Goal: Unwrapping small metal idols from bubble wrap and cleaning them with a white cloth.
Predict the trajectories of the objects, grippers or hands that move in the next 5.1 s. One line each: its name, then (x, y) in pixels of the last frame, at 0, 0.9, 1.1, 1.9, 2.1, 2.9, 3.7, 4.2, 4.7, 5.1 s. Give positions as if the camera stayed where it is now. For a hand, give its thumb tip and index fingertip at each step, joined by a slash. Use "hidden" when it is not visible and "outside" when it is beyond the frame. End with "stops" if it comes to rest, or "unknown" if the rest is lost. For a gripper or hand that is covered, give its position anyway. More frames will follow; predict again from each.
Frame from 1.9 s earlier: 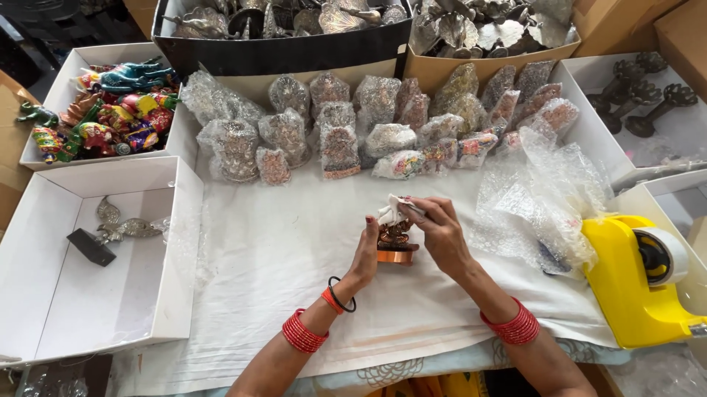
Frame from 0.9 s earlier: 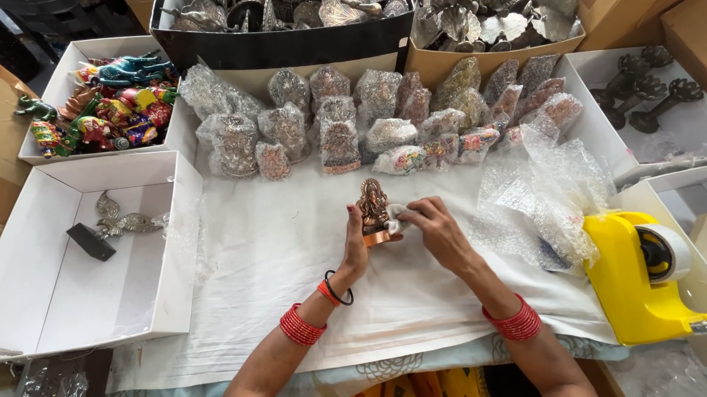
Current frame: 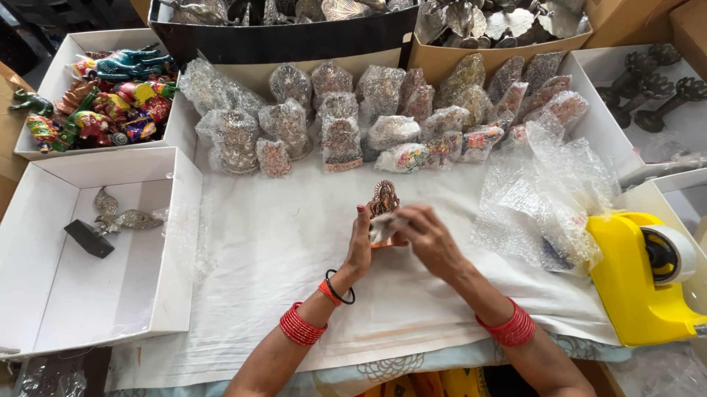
copper idol figurine: (386, 214) (384, 214) (393, 229) (392, 221) (392, 220) (396, 232) (382, 216) (393, 225) (399, 233) (397, 234)
small white cleaning cloth: (383, 226) (380, 226) (391, 205) (383, 222) (383, 226) (402, 206) (378, 225) (388, 215) (396, 210) (398, 209)
left hand: (357, 207)/(390, 204) (357, 209)/(383, 220) (367, 213)/(398, 210) (366, 213)/(398, 211) (361, 211)/(390, 206) (368, 213)/(402, 212) (351, 208)/(389, 208) (362, 211)/(396, 209) (376, 218)/(407, 220) (370, 212)/(406, 213)
right hand: (396, 234)/(388, 227) (396, 243)/(380, 233) (412, 212)/(401, 204) (404, 228)/(392, 218) (404, 237)/(388, 223) (420, 209)/(405, 198) (400, 243)/(383, 226) (416, 216)/(400, 209) (422, 213)/(407, 202) (407, 227)/(399, 214)

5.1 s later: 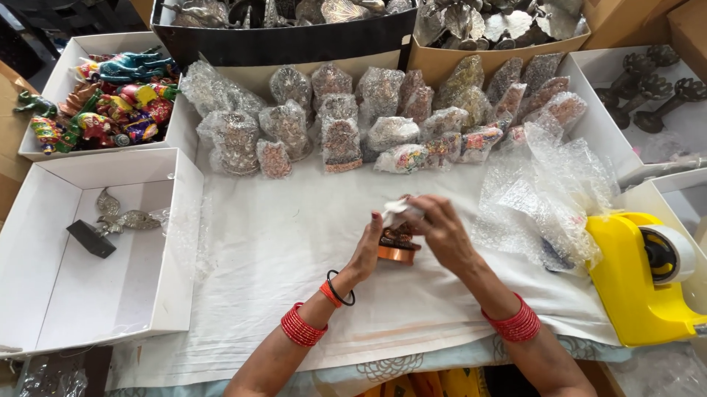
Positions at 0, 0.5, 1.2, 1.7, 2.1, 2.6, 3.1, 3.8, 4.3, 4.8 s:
copper idol figurine: (398, 235) (384, 216) (394, 230) (385, 221) (388, 215) (383, 213) (383, 215) (387, 217) (387, 223) (397, 232)
small white cleaning cloth: (399, 211) (379, 224) (395, 206) (392, 209) (381, 229) (381, 227) (391, 222) (382, 228) (385, 214) (390, 205)
left hand: (371, 213)/(406, 214) (354, 205)/(393, 210) (364, 211)/(397, 211) (354, 206)/(386, 206) (358, 207)/(398, 208) (355, 209)/(397, 204) (357, 209)/(396, 204) (361, 207)/(401, 207) (362, 208)/(397, 211) (372, 215)/(405, 213)
right hand: (407, 229)/(399, 216) (403, 241)/(385, 229) (420, 217)/(403, 208) (414, 220)/(401, 213) (399, 248)/(377, 240) (395, 240)/(381, 237) (403, 235)/(389, 231) (396, 243)/(384, 236) (402, 229)/(395, 220) (410, 222)/(404, 212)

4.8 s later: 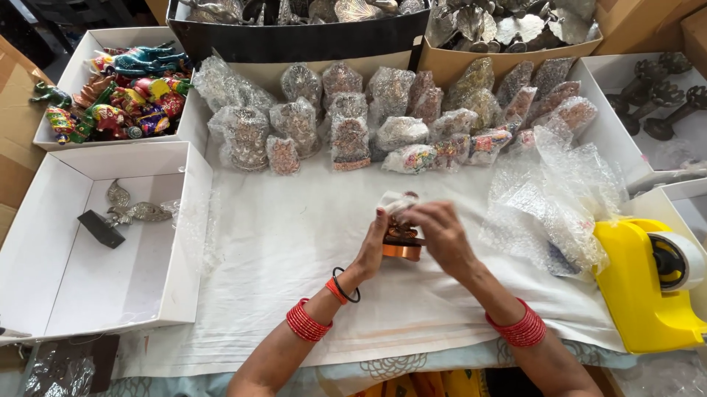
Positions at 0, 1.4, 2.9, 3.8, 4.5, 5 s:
copper idol figurine: (402, 232) (401, 224) (399, 220) (401, 217) (398, 216) (396, 221)
small white cleaning cloth: (395, 204) (387, 220) (392, 221) (388, 229) (384, 232) (406, 212)
right hand: (415, 222)/(409, 212) (399, 251)/(386, 228) (399, 248)/(395, 233) (404, 249)/(387, 233) (406, 247)/(386, 238) (425, 227)/(414, 220)

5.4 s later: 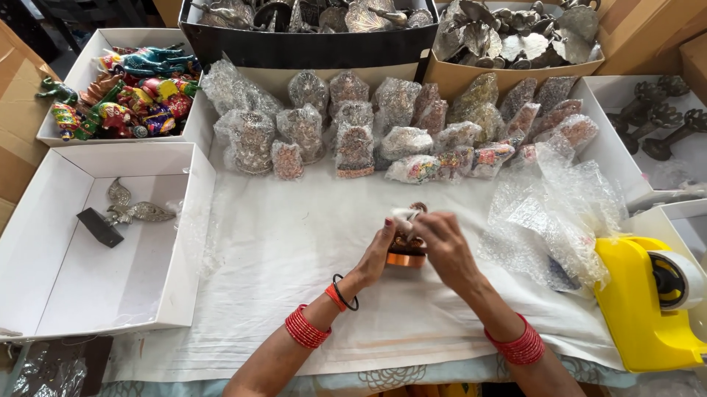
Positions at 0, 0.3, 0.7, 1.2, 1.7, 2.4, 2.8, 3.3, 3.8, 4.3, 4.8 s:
copper idol figurine: (408, 238) (399, 225) (407, 241) (405, 241) (396, 225) (395, 227) (396, 229) (402, 242) (407, 246) (406, 246) (398, 231)
small white cleaning cloth: (404, 218) (388, 237) (418, 206) (406, 212) (391, 237) (388, 233) (390, 230) (397, 219) (410, 213) (406, 212) (390, 240)
left hand: (386, 222)/(420, 226) (373, 210)/(411, 215) (379, 217)/(417, 221) (375, 212)/(416, 220) (360, 206)/(407, 211) (362, 209)/(402, 214) (366, 208)/(401, 211) (375, 216)/(411, 226) (377, 213)/(419, 223) (374, 213)/(414, 225) (367, 210)/(407, 224)
right hand: (418, 237)/(410, 227) (401, 251)/(390, 247) (427, 221)/(422, 208) (412, 236)/(407, 221) (408, 251)/(397, 238) (407, 249)/(394, 238) (407, 248)/(398, 233) (415, 235)/(408, 226) (424, 229)/(414, 215) (415, 238)/(407, 224) (401, 256)/(393, 246)

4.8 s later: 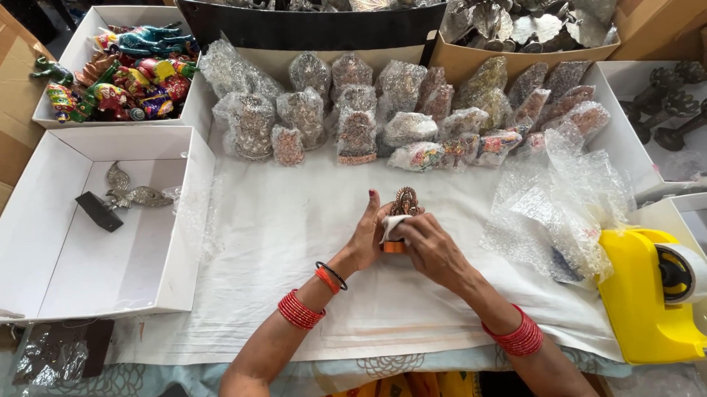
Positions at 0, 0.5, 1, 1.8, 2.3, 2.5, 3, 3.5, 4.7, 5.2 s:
copper idol figurine: (401, 218) (399, 217) (401, 217) (406, 227) (400, 219) (407, 229) (406, 227) (414, 235) stops
small white cleaning cloth: (392, 227) (388, 231) (390, 232) (402, 214) (384, 232) (407, 213) (402, 211) (425, 201) (410, 216) (411, 212)
left hand: (369, 196)/(410, 211) (371, 194)/(415, 203) (372, 195)/(415, 204) (376, 197)/(418, 206) (367, 190)/(412, 202) (375, 195)/(418, 210) (375, 198)/(413, 210) (385, 204)/(426, 218) (385, 201)/(422, 210) (384, 200)/(422, 210)
right hand: (403, 244)/(395, 234) (406, 243)/(397, 233) (404, 239)/(399, 227) (411, 232)/(403, 220) (404, 248)/(391, 238) (417, 223)/(411, 220) (418, 228)/(409, 213) (425, 213)/(424, 201) (423, 218)/(416, 212) (423, 216)/(419, 210)

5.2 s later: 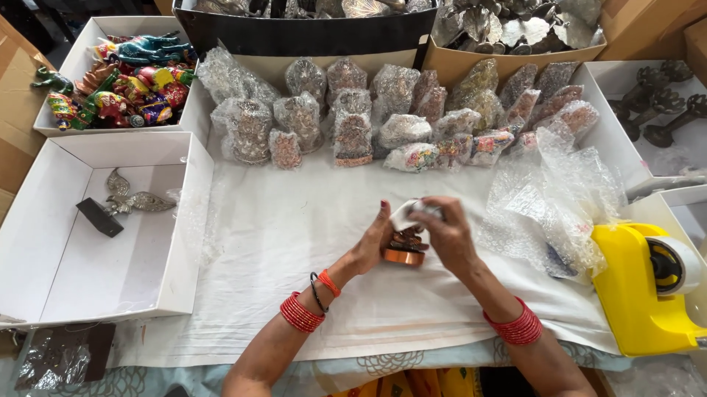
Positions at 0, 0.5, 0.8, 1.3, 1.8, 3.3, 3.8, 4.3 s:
copper idol figurine: (407, 236) (406, 238) (399, 220) (402, 224) (400, 221) (385, 215) (382, 219) (392, 229)
small white cleaning cloth: (407, 214) (412, 212) (388, 241) (393, 233) (395, 233) (423, 212) (378, 242) (386, 223)
left hand: (380, 202)/(418, 211) (381, 204)/(420, 212) (368, 198)/(410, 208) (375, 199)/(411, 206) (374, 200)/(413, 204) (367, 195)/(392, 199) (370, 200)/(390, 188) (352, 196)/(408, 197)
right hand: (419, 217)/(415, 211) (423, 214)/(418, 207) (397, 253)/(390, 241) (405, 236)/(399, 230) (406, 237)/(403, 230) (430, 214)/(424, 205) (388, 254)/(389, 247) (401, 233)/(404, 224)

